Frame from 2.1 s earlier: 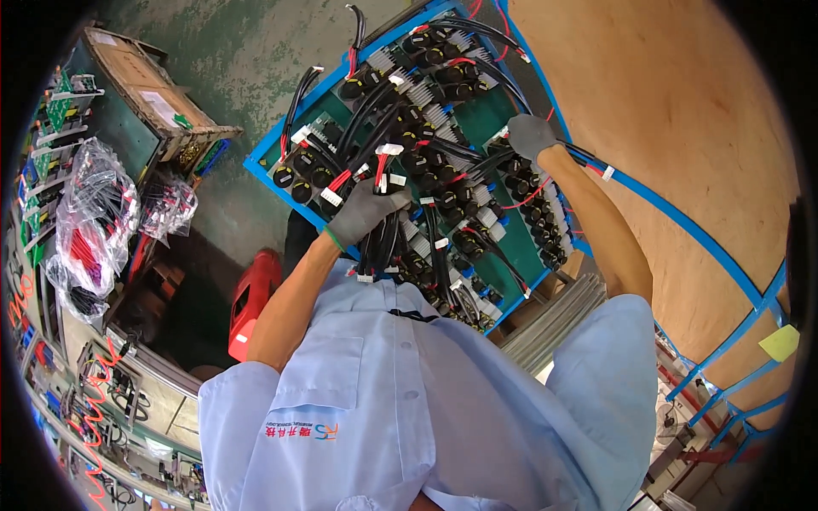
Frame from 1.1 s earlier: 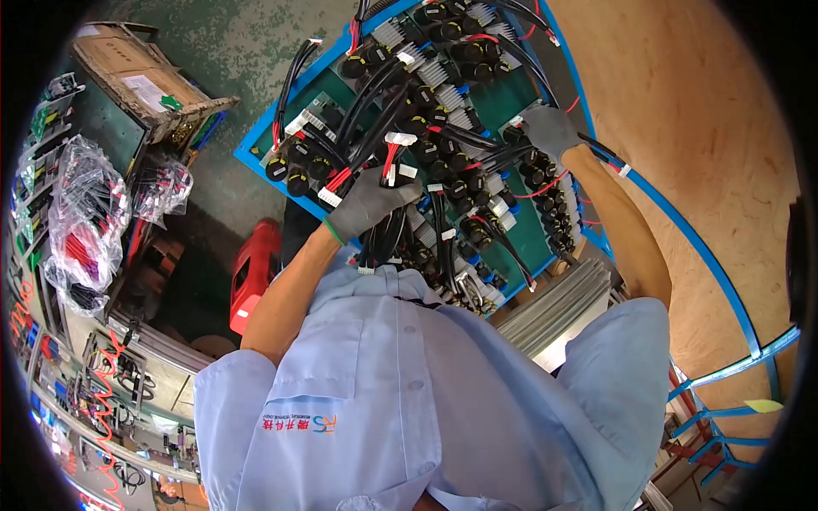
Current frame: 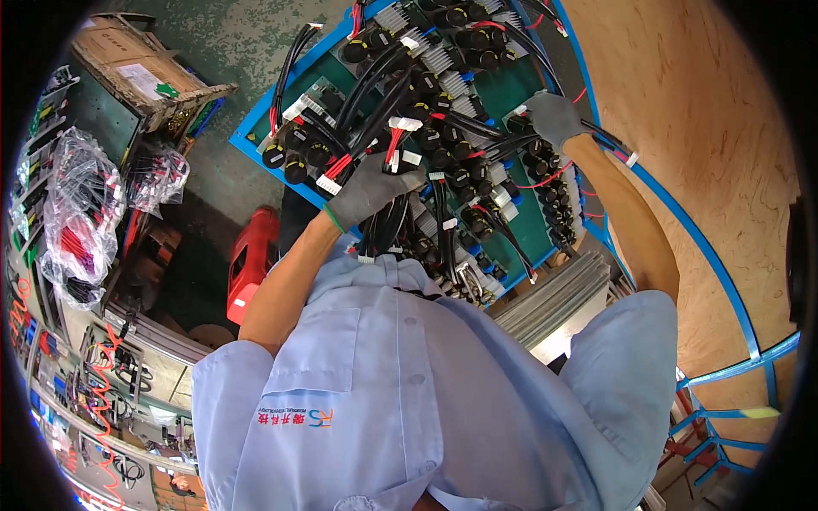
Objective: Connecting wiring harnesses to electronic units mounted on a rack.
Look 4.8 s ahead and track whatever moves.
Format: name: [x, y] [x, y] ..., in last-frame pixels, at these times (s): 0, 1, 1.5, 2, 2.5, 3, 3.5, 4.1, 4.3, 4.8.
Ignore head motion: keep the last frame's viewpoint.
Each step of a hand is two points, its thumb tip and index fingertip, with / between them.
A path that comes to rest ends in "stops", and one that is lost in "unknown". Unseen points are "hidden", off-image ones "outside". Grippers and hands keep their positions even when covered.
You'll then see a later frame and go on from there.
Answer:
black and red wiring harness: [598, 133] [592, 99] [566, 95] stops
black and red wiring harness: hidden hidden hidden hidden [448, 208] [570, 187] [600, 173] [595, 178] [594, 178] [586, 173]
circuit board with heat sinks: [527, 125] [518, 104] [506, 94] stops
left hand: [423, 177]/[420, 178] [426, 174]/[425, 176] [415, 162]/[419, 158] [413, 158]/[422, 156] [414, 163]/[410, 169] [418, 173]/[416, 179] stops
right hand: [537, 109]/[536, 111] [524, 83]/[525, 84] [414, 173]/[420, 163] [414, 179]/[423, 155] [426, 190]/[430, 171] [536, 160]/[540, 154] [546, 149]/[546, 147] [547, 150]/[547, 149] [547, 148]/[546, 148] [536, 145]/[537, 146]

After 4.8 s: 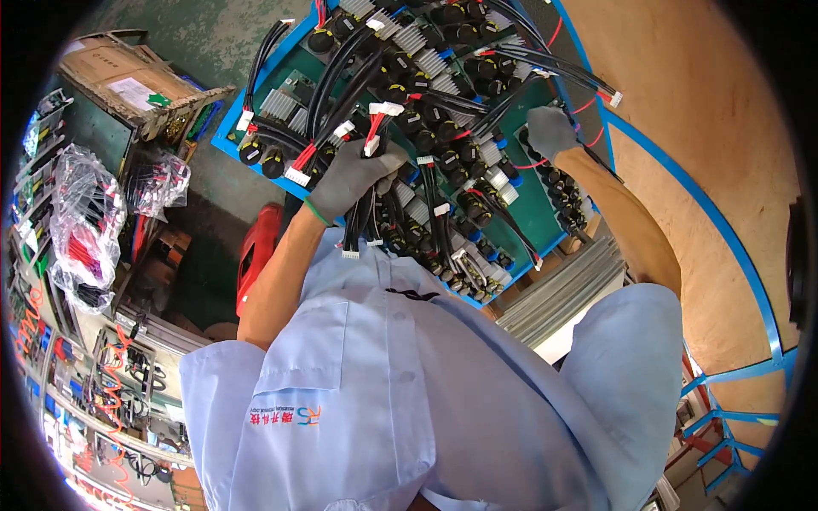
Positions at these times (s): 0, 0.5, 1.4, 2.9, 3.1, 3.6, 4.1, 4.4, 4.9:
bundle of black and red wiring harnesses: [362, 193] [367, 195] [366, 193] [427, 219] [434, 234] [379, 227] [403, 222] [407, 225] [380, 212]
black and red wiring harness: [589, 153] [601, 152] [589, 132] [573, 135] stops
black and red wiring harness: hidden hidden hidden [474, 189] [492, 191] [566, 246] [461, 234] [475, 221] [594, 209]
circuit board with heat sinks: [537, 143] [537, 143] [527, 123] stops
left hand: [400, 162]/[398, 168] [403, 157]/[402, 164] [402, 152]/[398, 161] [461, 189]/[464, 177] [477, 227]/[477, 191] [432, 206]/[417, 216] [455, 199]/[439, 214] [458, 199]/[442, 214] [422, 170]/[420, 187]
right hand: [533, 126]/[535, 127] [545, 123]/[546, 124] [535, 105]/[534, 104] [505, 157]/[507, 137] [525, 161]/[529, 139] [605, 191]/[603, 184] [465, 209]/[463, 210] [468, 218]/[469, 200] [555, 164]/[554, 163]

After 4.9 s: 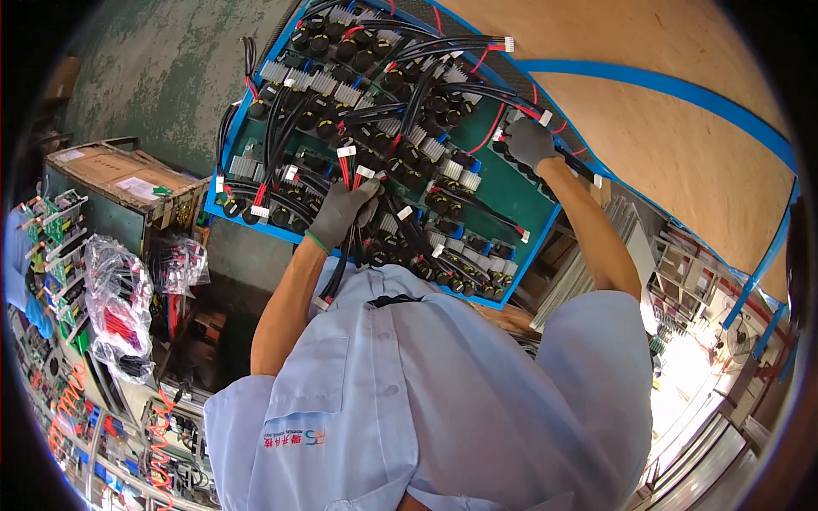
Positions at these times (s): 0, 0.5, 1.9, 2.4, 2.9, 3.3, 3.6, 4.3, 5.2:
bundle of black and red wiring harnesses: [350, 227] [347, 226] [349, 225] [349, 226] [348, 222] [353, 216] [381, 211] [404, 219] [342, 213]
black and red wiring harness: [570, 161] [566, 147] [567, 137] [541, 135] [523, 138] [515, 126] stops
black and red wiring harness: hidden hidden hidden hidden hidden hidden hidden [488, 220] [573, 166]
circuit board with heat sinks: [513, 141] [513, 141] [513, 141] [508, 140] [491, 135] [479, 130] stops
left hand: [373, 179]/[379, 195] [379, 179]/[381, 192] [379, 180]/[380, 191] [377, 179]/[378, 195] [375, 170]/[382, 185] [362, 164]/[376, 177] [388, 148]/[409, 154] [435, 201]/[426, 213] [363, 179]/[366, 195]
right hand: [513, 135]/[513, 134] [516, 127]/[516, 126] [510, 124]/[505, 119] [507, 128]/[503, 125] [487, 121]/[489, 118] [438, 159]/[449, 144] [387, 212]/[397, 191] [470, 213]/[476, 193] [523, 141]/[526, 143]

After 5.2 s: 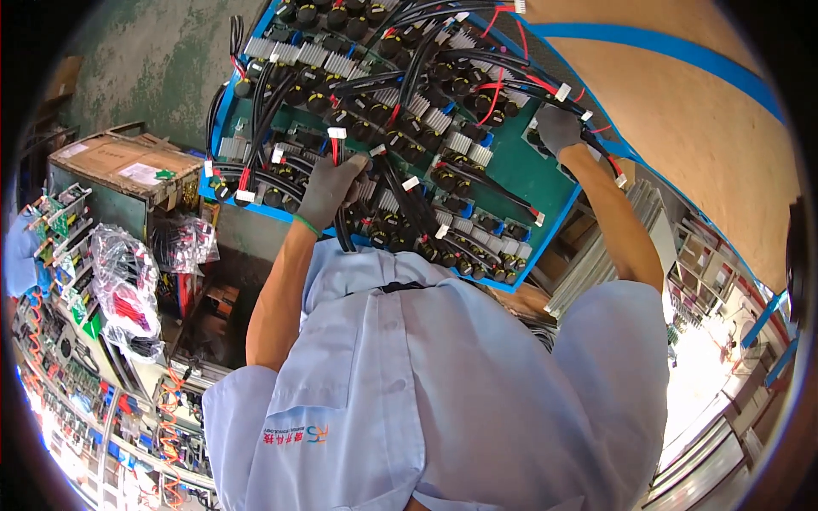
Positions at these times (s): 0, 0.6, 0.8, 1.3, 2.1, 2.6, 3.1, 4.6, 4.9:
bundle of black and red wiring harnesses: [339, 192] [340, 193] [338, 193] [342, 191] [475, 203] [592, 183] [611, 194] stops
black and red wiring harness: [597, 147] [595, 140] [597, 132] [598, 135] [561, 147] stops
left hand: [362, 155]/[365, 172] [363, 155]/[367, 172] [364, 157]/[368, 174] [365, 154]/[366, 173] [468, 221]/[457, 209] [390, 180]/[387, 170] stops
right hand: [543, 116]/[547, 119] [546, 122]/[549, 123] [545, 124]/[546, 124] [547, 126]/[549, 126] [517, 183]/[504, 170] [583, 171]/[587, 163] [575, 163]/[579, 157] [573, 160]/[573, 161] [571, 159]/[572, 161]

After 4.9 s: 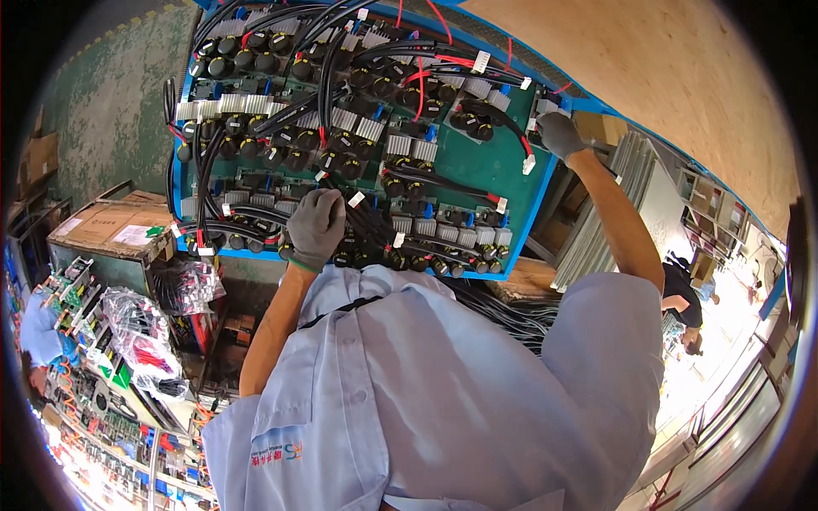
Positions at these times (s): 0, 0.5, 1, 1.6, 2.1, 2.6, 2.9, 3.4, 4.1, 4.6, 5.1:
bundle of black and red wiring harnesses: [588, 156] [592, 143] [560, 168] [513, 204] hidden hidden hidden hidden hidden hidden hidden
black and red wiring harness: [506, 120] [506, 120] [506, 120] [506, 120] [506, 120] [505, 117] [478, 142] hidden hidden hidden hidden
circuit board with heat sinks: [478, 114] [478, 114] [478, 114] [478, 114] [478, 114] [476, 107] [469, 135] hidden hidden hidden hidden
circuit board with heat sinks: [547, 121] [547, 119] [548, 119] [500, 172] [514, 177] [530, 175] [530, 175] hidden hidden hidden hidden
red plastic stool: [312, 297] [312, 297] [312, 297] [312, 297] [312, 297] [312, 297] [312, 297] [312, 297] [312, 297] [337, 319] [343, 345]
left hand: [339, 200]/[336, 193] [339, 199]/[335, 192] [339, 196]/[336, 191] [341, 192]/[337, 188] [337, 191]/[334, 186] [336, 187]/[333, 183] [334, 189]/[331, 185] [310, 239]/[301, 230] [254, 313]/[253, 305] [323, 354]/[329, 349] [335, 331]/[339, 323]
right hand: [541, 126]/[543, 127] [539, 128]/[541, 125] [535, 128]/[536, 125] [482, 163]/[496, 155] [498, 168]/[515, 148] [455, 120]/[479, 87] [465, 153]/[472, 118] [489, 142]/[490, 120] [259, 241]/[254, 230] [232, 246]/[232, 227] [213, 337]/[211, 328]

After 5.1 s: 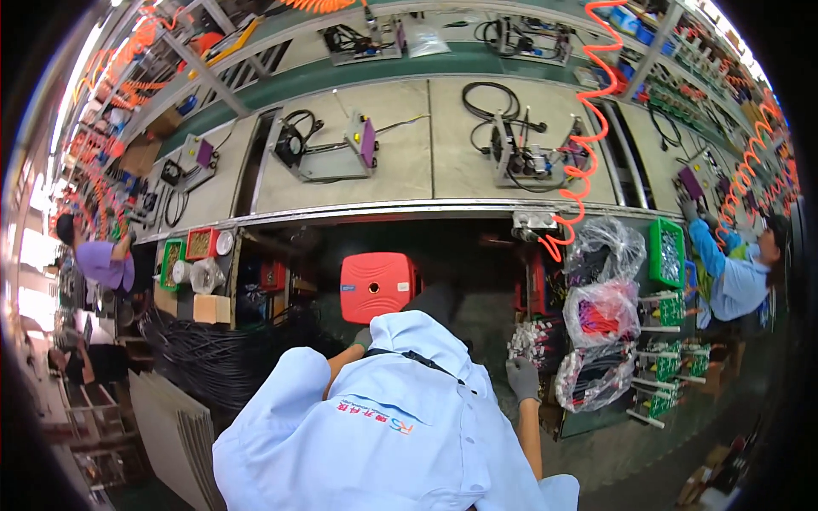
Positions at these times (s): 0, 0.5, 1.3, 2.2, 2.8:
metal chassis with purple panel: [329, 149] [329, 149] [349, 152] [336, 150] [337, 150]
beige work pallet: [348, 147] [348, 147] [346, 162] [345, 165] [356, 154]
left hand: [378, 329]/[376, 331] [315, 210]/[299, 210] [338, 199]/[327, 186] [330, 196]/[319, 188] [314, 184]/[316, 180]
right hand: [509, 364]/[512, 365] [473, 282]/[476, 279] [469, 174]/[475, 163] [518, 161]/[530, 152] [383, 179]/[393, 160]

